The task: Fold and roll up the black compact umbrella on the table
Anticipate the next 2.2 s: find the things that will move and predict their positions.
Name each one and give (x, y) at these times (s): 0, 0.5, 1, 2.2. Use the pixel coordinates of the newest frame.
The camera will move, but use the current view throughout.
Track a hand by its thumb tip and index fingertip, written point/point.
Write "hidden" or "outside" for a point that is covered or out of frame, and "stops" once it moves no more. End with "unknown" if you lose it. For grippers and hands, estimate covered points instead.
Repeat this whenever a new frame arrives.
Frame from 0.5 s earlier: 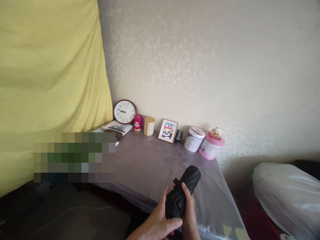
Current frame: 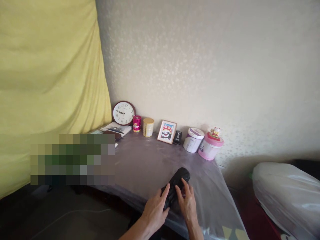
left hand: (165, 208)/(169, 183) (164, 208)/(173, 188) (164, 210)/(170, 190) (153, 216)/(165, 190)
right hand: (177, 187)/(181, 179) (179, 195)/(179, 194) (173, 183)/(169, 183) (187, 188)/(184, 184)

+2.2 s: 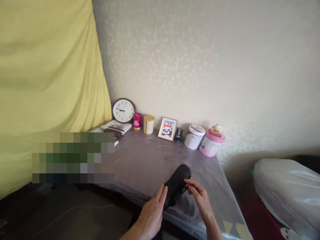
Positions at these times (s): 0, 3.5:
black compact umbrella: (175, 185) (207, 196)
right hand: (188, 185)/(185, 181) (243, 218)/(247, 227)

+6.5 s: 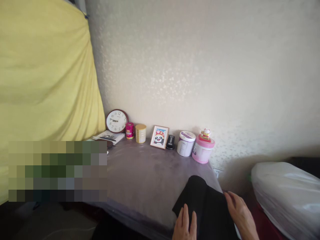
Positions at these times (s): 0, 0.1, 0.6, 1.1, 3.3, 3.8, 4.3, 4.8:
left hand: (186, 226)/(194, 212) (185, 231)/(193, 211) outside/(190, 211) outside/(189, 214) (186, 220)/(188, 205) (187, 221)/(188, 206) (185, 221)/(187, 205) outside/(187, 208)
right hand: (225, 195)/(223, 194) (228, 204)/(227, 203) (222, 213)/(221, 211) (196, 186)/(194, 184) (226, 205)/(223, 202) unknown

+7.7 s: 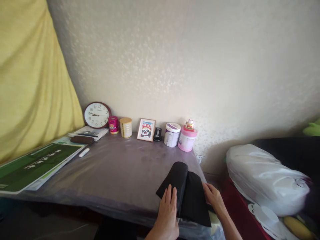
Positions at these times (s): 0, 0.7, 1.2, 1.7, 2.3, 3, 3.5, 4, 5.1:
black compact umbrella: (182, 191) (181, 190) (179, 188) (177, 190) (177, 190) (177, 188) (176, 187) (178, 185) (175, 188)
left hand: (171, 224)/(175, 189) (168, 221)/(172, 187) (171, 226)/(173, 189) (170, 220)/(171, 195) (173, 217)/(177, 190) (167, 208)/(174, 189) (170, 206)/(174, 187) (173, 217)/(172, 186) (166, 226)/(171, 188)
right hand: (203, 184)/(201, 186) (202, 183)/(200, 188) (186, 165)/(184, 172) (175, 166)/(174, 166) (171, 172)/(168, 175) (179, 162)/(175, 161) (186, 168)/(184, 165) unknown

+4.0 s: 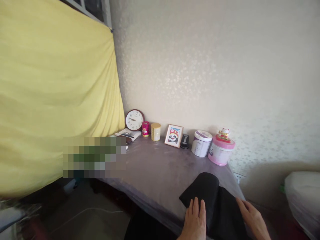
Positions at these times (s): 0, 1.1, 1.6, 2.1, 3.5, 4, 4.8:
black compact umbrella: (210, 203) (207, 204) (204, 203) (204, 203) (208, 196) (204, 196) (213, 207)
left hand: (204, 238)/(202, 201) outside/(201, 203) outside/(199, 207) (205, 236)/(206, 210) (189, 203)/(191, 186) (192, 215)/(189, 192) (193, 230)/(196, 197)

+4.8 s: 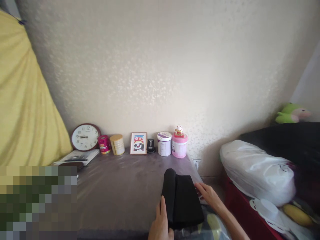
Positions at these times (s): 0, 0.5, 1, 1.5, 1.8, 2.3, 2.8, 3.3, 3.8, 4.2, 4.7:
left hand: (164, 232)/(163, 196) (165, 234)/(163, 197) (166, 238)/(165, 204) (169, 230)/(171, 201) (165, 226)/(172, 202) (164, 236)/(167, 200) (165, 237)/(167, 199) (166, 239)/(166, 199) (168, 237)/(165, 206) (171, 229)/(172, 211) (167, 223)/(172, 201)
right hand: (195, 183)/(194, 191) (183, 181)/(183, 184) (166, 181)/(166, 177) (162, 186)/(159, 190) (163, 186)/(160, 190) (176, 170)/(174, 169) (190, 186)/(190, 189) (176, 180)/(175, 182) (163, 182)/(164, 180) (161, 183)/(162, 181) (160, 191)/(156, 193)

